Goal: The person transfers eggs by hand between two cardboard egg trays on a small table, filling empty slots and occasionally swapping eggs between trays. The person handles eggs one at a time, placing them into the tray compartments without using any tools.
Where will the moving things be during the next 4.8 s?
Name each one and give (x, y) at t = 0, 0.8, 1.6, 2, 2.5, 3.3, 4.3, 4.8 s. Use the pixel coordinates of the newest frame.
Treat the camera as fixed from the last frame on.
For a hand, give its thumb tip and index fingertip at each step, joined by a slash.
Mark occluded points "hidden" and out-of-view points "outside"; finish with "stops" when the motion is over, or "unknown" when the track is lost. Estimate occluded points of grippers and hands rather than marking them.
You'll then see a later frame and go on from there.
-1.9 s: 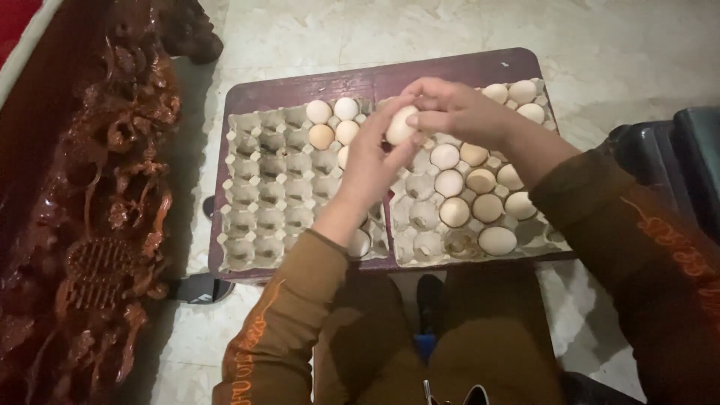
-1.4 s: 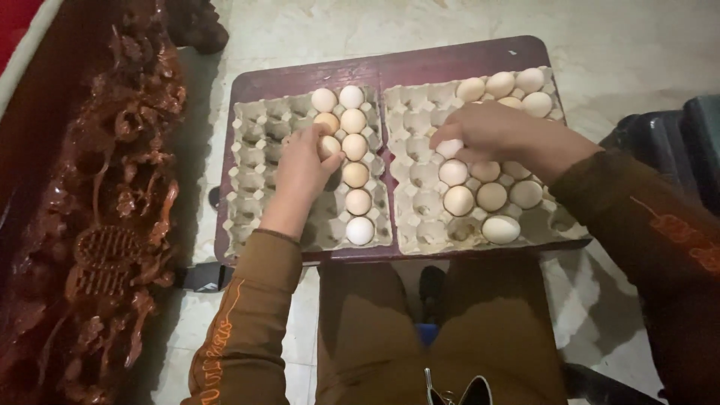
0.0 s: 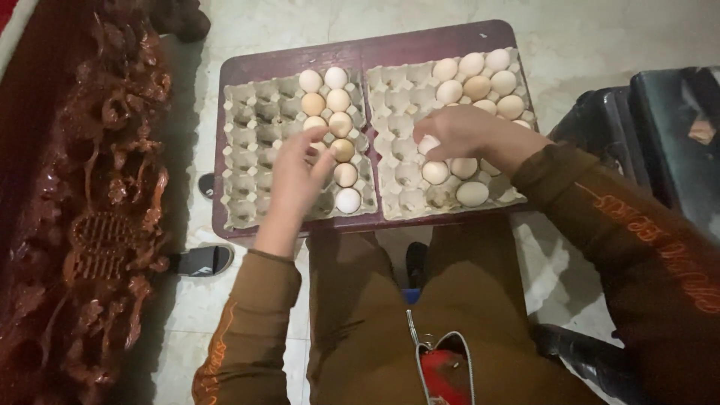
pale egg: (429, 144) (318, 173) (317, 178) stops
cream egg: (435, 171) (433, 176) (327, 191) (325, 202) (318, 209) stops
off-white egg: (472, 194) (472, 194) (472, 194) (473, 195) (396, 200) (289, 184) stops
cream egg: (464, 166) (464, 166) (464, 166) (464, 166) (464, 166) (463, 173) (290, 162) (290, 159)
beige egg: (456, 142) (456, 142) (456, 142) (456, 142) (456, 142) (456, 142) (454, 146) (409, 159)
left hand: (334, 154)/(326, 130) (332, 186)/(311, 159) (340, 204)/(322, 172) (331, 219)/(334, 194) (387, 208)/(392, 179) (303, 180)/(294, 158) (295, 163)/(292, 154) (393, 155)/(402, 140)
right hand: (432, 157)/(420, 143) (447, 192)/(427, 171) (432, 196)/(423, 154) (480, 209)/(463, 181) (404, 220)/(394, 188) (472, 188)/(469, 160) (464, 159)/(457, 133) (421, 179)/(416, 140)

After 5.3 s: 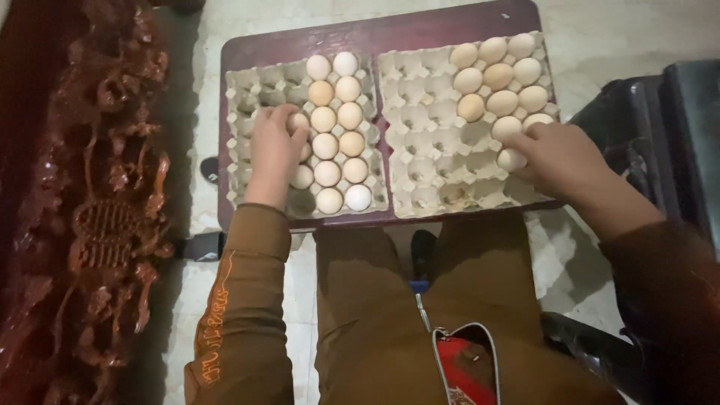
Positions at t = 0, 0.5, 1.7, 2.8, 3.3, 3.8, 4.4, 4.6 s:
off-white egg: (512, 159) (491, 140) (290, 102) stops
cream egg: hidden hidden (527, 124) (286, 77) stops
pale egg: (506, 128) (506, 128) (506, 128) (486, 108) (258, 78) stops
pale egg: (538, 121) hidden hidden hidden (530, 131) (536, 114) (259, 100) (266, 102)
left hand: (302, 130)/(296, 112) (434, 145)/(426, 122) (364, 83)/(352, 86) (376, 67)/(394, 78) (271, 83)/(255, 66) (291, 69)/(281, 48) (276, 100)/(255, 85) (281, 107)/(265, 93)
right hand: (523, 172)/(512, 142) (491, 162)/(499, 127) (514, 148)/(525, 107) (476, 135)/(487, 97) (537, 151)/(530, 121) (532, 141)/(542, 107) (462, 131)/(458, 107) (466, 126)/(461, 106)

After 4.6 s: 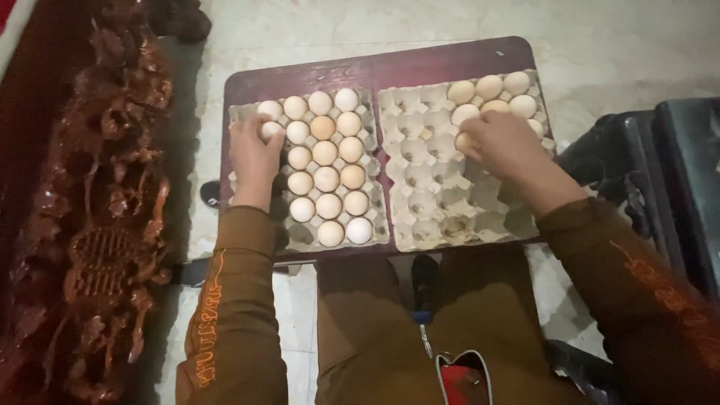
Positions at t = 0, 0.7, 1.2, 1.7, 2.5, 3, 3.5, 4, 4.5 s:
tan egg: (466, 142) (444, 146) (265, 154) (273, 159) stops
cream egg: hidden hidden (493, 137) (471, 120) (271, 185) stops
cream egg: (534, 128) (534, 128) hidden hidden (529, 128) (519, 120) (284, 206) (274, 209) (276, 211)
pale egg: (465, 115) (465, 115) (465, 115) (465, 115) (465, 115) (465, 115) (465, 115) (462, 111) (348, 209)
left hand: (285, 134)/(270, 121) (410, 153)/(411, 131) (277, 160)/(260, 140) (311, 147)/(296, 122) (280, 194)/(263, 172) (278, 187)/(258, 160) (300, 209)/(277, 188) (283, 213)/(271, 197) (332, 214)/(333, 188)
right hand: (469, 150)/(463, 130) (451, 167)/(447, 134) (500, 150)/(489, 123) (478, 140)/(473, 108) (532, 144)/(535, 123) (521, 123)/(529, 106) (464, 127)/(467, 102) (466, 121)/(471, 104) (351, 229)/(336, 195)

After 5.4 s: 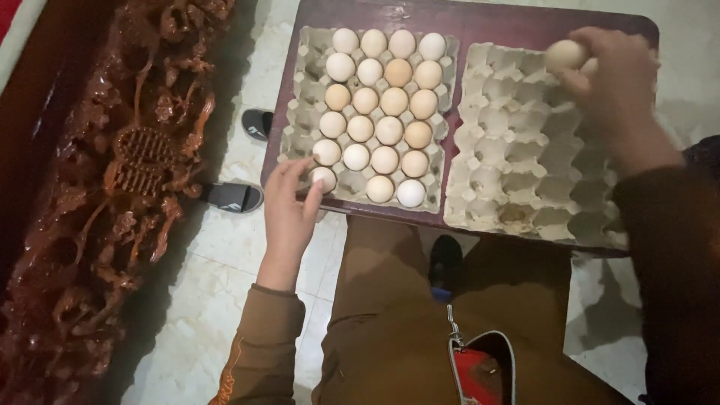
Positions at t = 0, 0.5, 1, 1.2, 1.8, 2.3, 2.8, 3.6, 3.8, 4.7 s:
cream egg: (565, 56) (355, 187) (361, 192) stops
pale egg: (608, 74) (608, 74) (608, 74) (611, 79) (621, 57) (469, 49) (323, 41) hidden hidden (331, 69)
tan egg: (600, 107) (600, 107) (600, 107) (600, 107) (600, 107) (609, 103) (345, 27) (332, 39) stops
off-white egg: (653, 108) (653, 108) (662, 106) (660, 104) (674, 103) outside (711, 91) (696, 86) (629, 107) (487, 146)
pinkish white egg: (641, 78) (641, 78) (641, 78) (641, 78) (641, 78) (641, 78) (632, 84) (664, 59) (600, 72) (323, 99)
left hand: (321, 186)/(312, 161) (307, 171)/(288, 149) (596, 100)/(629, 60) (605, 92)/(624, 65) (646, 13)/(653, 32) (612, 119)/(598, 93) (349, 45)/(336, 30) (331, 50)/(333, 33) (363, 60)/(361, 13) (338, 107)/(330, 81)
right hand: (560, 69)/(568, 44) (362, 204)/(355, 177) (643, 123)/(651, 96) (626, 121)/(641, 103) (633, 118)/(648, 100) outside/(704, 66) (636, 90)/(642, 73) (685, 61)/(679, 47) (622, 77)/(604, 63) (497, 120)/(476, 120)

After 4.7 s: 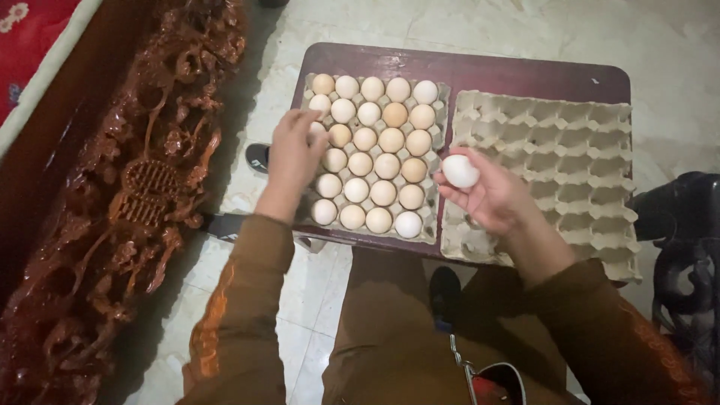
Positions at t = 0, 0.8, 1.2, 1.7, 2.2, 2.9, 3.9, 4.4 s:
pale egg: (382, 192) (382, 192) (382, 192) (382, 192) (382, 192) hidden (388, 196) (485, 236)
cream egg: (379, 219) (379, 219) (379, 219) (384, 215) (386, 217) (514, 189) (525, 192) (525, 192)
off-white egg: (460, 171) (313, 152) (315, 157) stops
white egg: (407, 225) (407, 225) (407, 217) (439, 210) (485, 214) (493, 218) stops
beige egg: (411, 197) (411, 197) (411, 197) (411, 197) (411, 197) (417, 199) (507, 217) (521, 219)
left hand: (328, 138)/(321, 116) (320, 161)/(316, 140) (373, 219)/(370, 189) (380, 230)/(389, 198) (385, 236)/(389, 201) (412, 211)/(427, 190) (375, 210)/(394, 186) (469, 259)/(470, 200)
right hand: (469, 149)/(451, 149) (439, 223)/(434, 200) (408, 234)/(405, 200) (428, 222)/(437, 195) (477, 222)/(487, 201) (500, 197)/(512, 170) (499, 223)/(504, 202) (486, 223)/(464, 208)

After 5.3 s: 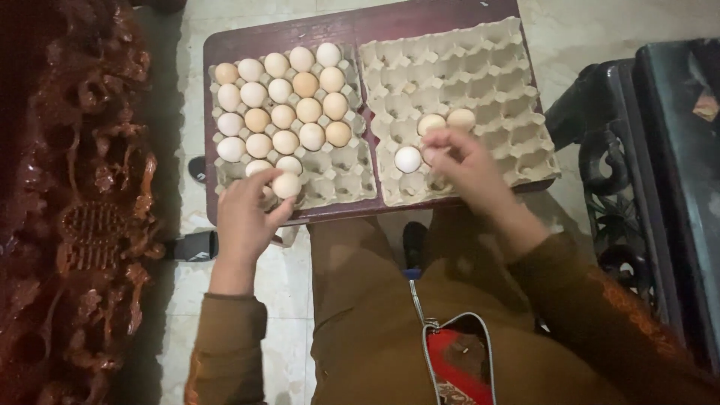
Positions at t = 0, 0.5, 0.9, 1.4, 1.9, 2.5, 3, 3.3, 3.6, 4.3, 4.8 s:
off-white egg: (289, 165) (289, 165) (289, 165) (289, 165) (289, 165) (289, 165) (290, 172) (284, 175) (291, 172) (429, 104) (432, 105)
cream egg: (258, 170) (258, 170) (258, 170) (258, 170) (261, 173) (368, 166) (399, 106) (391, 109) (403, 112) stops
pale egg: (261, 197) (264, 194) (261, 198) (389, 191) (489, 116) (491, 122) stops
cream egg: (287, 186) (465, 146) (463, 148) (466, 151) (466, 151) (466, 151) (466, 151) (466, 151) (466, 151) (466, 151) hidden
left hand: (294, 204)/(278, 174) (284, 201)/(252, 186) (277, 197)/(251, 188) (409, 205)/(387, 159) (278, 179)/(256, 164) (375, 182)/(352, 141) (302, 179)/(293, 160) (281, 190)/(292, 167) (294, 190)/(292, 157) (322, 150)/(329, 133) (329, 154)/(314, 122)
right hand: (428, 153)/(424, 139) (448, 158)/(457, 131) (456, 161)/(454, 139) (405, 183)/(386, 163) (475, 120)/(488, 101) (425, 165)/(404, 143) (391, 117)/(391, 90) (386, 118)/(387, 93) (363, 161)/(357, 139) (420, 114)/(423, 95) (414, 116)/(416, 83)

